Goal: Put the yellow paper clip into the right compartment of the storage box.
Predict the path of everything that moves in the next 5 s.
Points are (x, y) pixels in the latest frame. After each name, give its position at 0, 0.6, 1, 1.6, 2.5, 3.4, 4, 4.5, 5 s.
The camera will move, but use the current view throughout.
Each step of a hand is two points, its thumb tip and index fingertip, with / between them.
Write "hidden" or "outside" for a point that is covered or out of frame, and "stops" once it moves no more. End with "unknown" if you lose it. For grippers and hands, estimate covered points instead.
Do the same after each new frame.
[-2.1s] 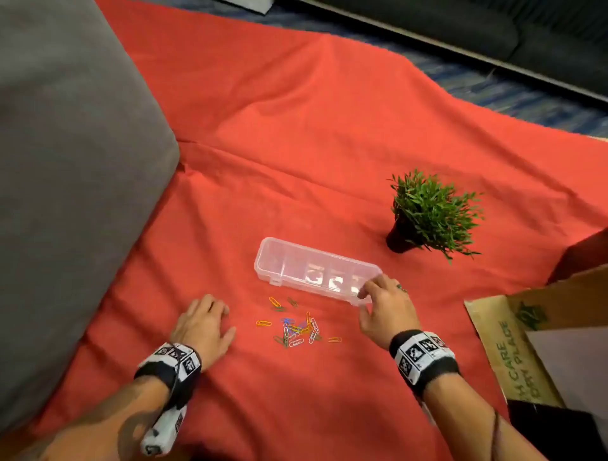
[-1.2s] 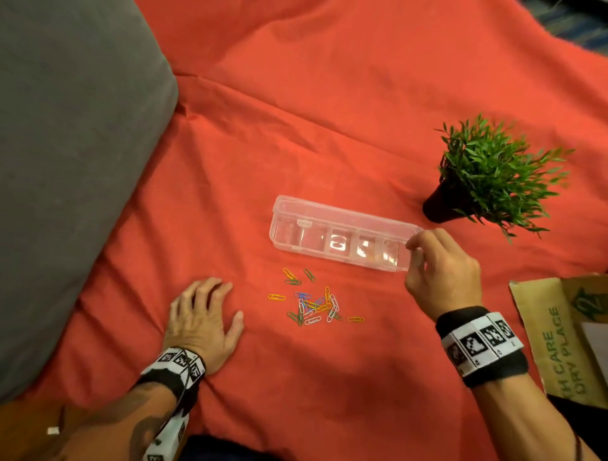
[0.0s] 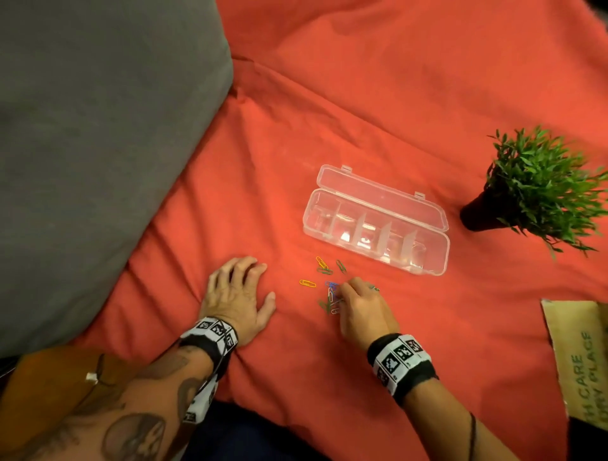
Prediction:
yellow paper clip: (349, 294) (347, 289) (432, 251) hidden hidden (415, 261) stops
yellow paper clip: (355, 287) (355, 287) (355, 287) (355, 287) (419, 260) stops
yellow paper clip: (348, 305) (348, 305) (348, 305) (348, 305) (348, 305) (348, 305) (346, 303) (345, 302) (418, 259)
right hand: (346, 305)/(340, 304) (351, 296)/(343, 295) (434, 250)/(431, 250) (365, 298)/(360, 293) (425, 264)/(424, 261) (366, 303)/(364, 300) (343, 326)/(338, 312) (352, 322)/(345, 314) (417, 267)/(414, 261)

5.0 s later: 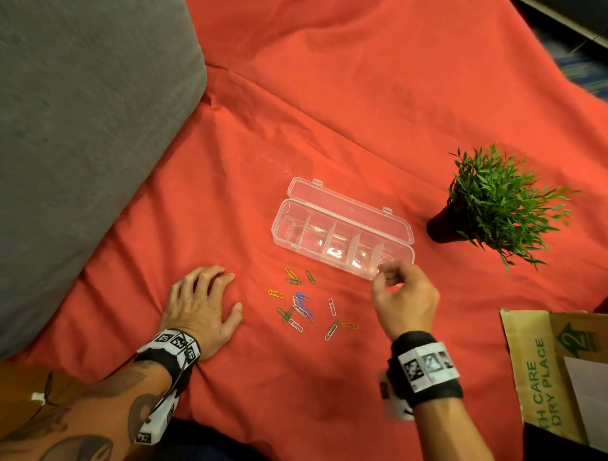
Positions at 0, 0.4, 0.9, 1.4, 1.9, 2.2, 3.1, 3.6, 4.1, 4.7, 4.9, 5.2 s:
yellow paper clip: (350, 326) (350, 326) (347, 323) (345, 319) (409, 269) (384, 270) (384, 270) (384, 270) hidden hidden hidden hidden
yellow paper clip: (290, 273) (290, 273) (290, 273) (290, 273) (290, 273) (290, 273) (288, 275) (287, 277) (397, 259) (383, 269) stops
right hand: (381, 278)/(379, 273) (401, 275)/(397, 268) (351, 330)/(344, 323) (351, 338)/(343, 325) (412, 275)/(409, 269) (402, 278)/(397, 272) (291, 292)/(285, 282) (295, 293)/(290, 284) (401, 263)/(397, 261) (304, 292)/(299, 288) (268, 308)/(268, 301) (270, 311)/(267, 297)

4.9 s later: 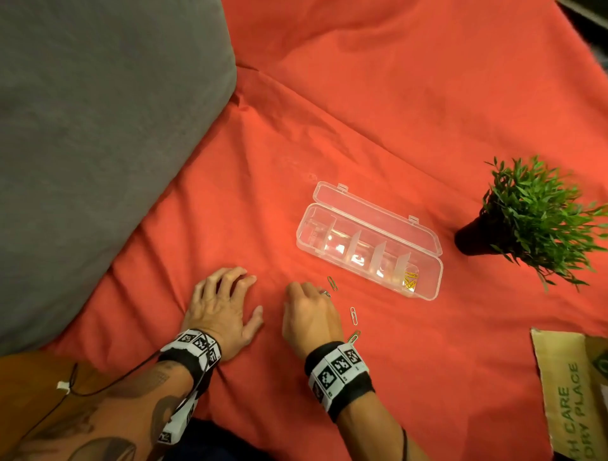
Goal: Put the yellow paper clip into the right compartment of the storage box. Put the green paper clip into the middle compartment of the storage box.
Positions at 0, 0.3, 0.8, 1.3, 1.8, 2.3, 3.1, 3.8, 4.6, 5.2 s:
yellow paper clip: (294, 297) (289, 295) (423, 266) (411, 281) (411, 281) (411, 281) hidden hidden hidden hidden
green paper clip: (333, 283) (333, 283) (333, 283) (333, 283) (333, 283) (332, 277) (398, 267) (381, 277) stops
green paper clip: (355, 336) (355, 336) (355, 336) (355, 336) (355, 336) (355, 336) (355, 336) (357, 330) (360, 321) (397, 271)
right hand: (290, 313)/(290, 306) (291, 316)/(288, 301) (424, 269)/(425, 266) (419, 289)/(420, 287) (329, 300)/(323, 289) (332, 307)/(327, 290) (401, 268)/(398, 266) (349, 341)/(353, 329) (360, 326)/(360, 323) (399, 279)/(398, 267)

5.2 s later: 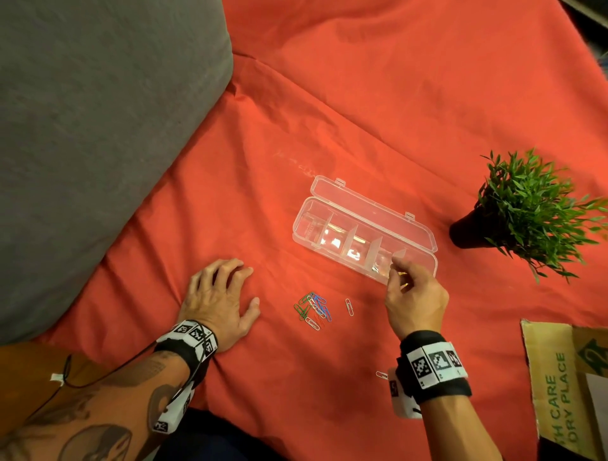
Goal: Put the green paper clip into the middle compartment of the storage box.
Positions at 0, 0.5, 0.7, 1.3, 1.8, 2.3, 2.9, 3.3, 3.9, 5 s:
green paper clip: (392, 262) (376, 269) (376, 269) (376, 269) (376, 269) hidden hidden hidden hidden hidden
green paper clip: (304, 299) (309, 301) (311, 301) (317, 303) (391, 266) (379, 261) (379, 261) (379, 261) (379, 261) hidden
green paper clip: (306, 311) (306, 311) (306, 311) (306, 311) (306, 311) (306, 311) (301, 311) (298, 311) (396, 261) (381, 263)
right hand: (395, 271)/(393, 258) (303, 319)/(301, 299) (304, 322)/(294, 305) (318, 305)/(323, 308) (397, 272)/(395, 268) (384, 277)/(381, 271) (302, 321)/(299, 303) (301, 322)/(295, 317) (399, 262)/(400, 262) (313, 325)/(311, 321)

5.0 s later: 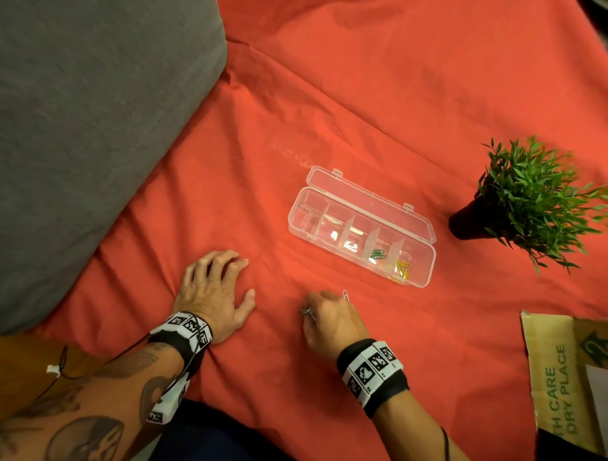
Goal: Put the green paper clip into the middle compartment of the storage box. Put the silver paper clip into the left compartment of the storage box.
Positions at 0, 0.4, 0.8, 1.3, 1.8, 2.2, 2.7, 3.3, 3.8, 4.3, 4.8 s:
green paper clip: hidden hidden (312, 317) (355, 287) (379, 251) (379, 251) (379, 251) (379, 251) (379, 251) (379, 251) hidden
silver-white paper clip: (346, 297) (346, 297) (346, 297) (346, 297) (346, 297) (346, 297) (341, 293) (363, 241) (354, 240) stops
silver-white paper clip: (380, 367) (380, 367) (380, 367) (380, 367) (380, 367) (380, 367) (380, 367) (380, 367) (380, 367) (378, 358) (377, 279)
right hand: (308, 316)/(307, 313) (326, 316)/(322, 310) (314, 321)/(309, 316) (362, 296)/(356, 292) (398, 256)/(398, 252) (351, 302)/(347, 296) (343, 309)/(338, 301) (368, 254)/(362, 245) (395, 320)/(394, 315) (383, 369)/(377, 363) (377, 294)/(376, 287)

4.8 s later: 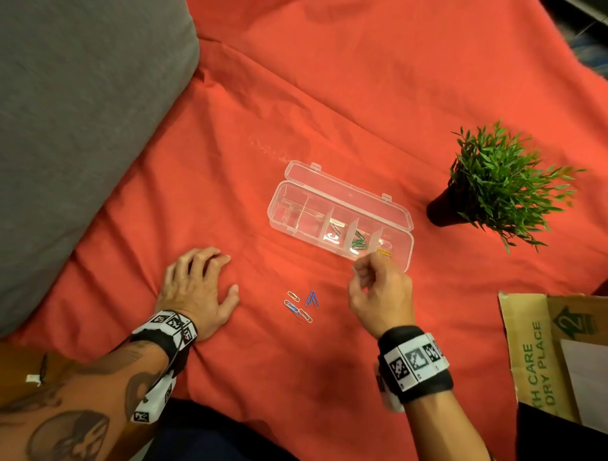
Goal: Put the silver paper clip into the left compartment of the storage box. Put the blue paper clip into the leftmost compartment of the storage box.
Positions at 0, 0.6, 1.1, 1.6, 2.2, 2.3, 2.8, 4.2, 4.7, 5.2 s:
silver-white paper clip: (357, 267) (339, 226) (334, 232) (334, 232) hidden hidden hidden hidden hidden hidden
silver-white paper clip: (305, 316) (305, 316) (305, 316) (305, 318) (345, 227) (347, 223) (334, 230) stops
silver-white paper clip: (291, 306) (291, 306) (291, 306) (291, 306) (291, 306) (291, 306) (291, 306) (340, 235) (335, 231) (335, 231)
right hand: (358, 282)/(357, 275) (347, 236)/(342, 227) (319, 306)/(315, 303) (306, 321)/(305, 310) (348, 234)/(350, 234) (352, 226)/(351, 227) (328, 261)/(326, 260) (346, 242)/(343, 241) (334, 261)/(329, 257) (295, 302)/(294, 292)

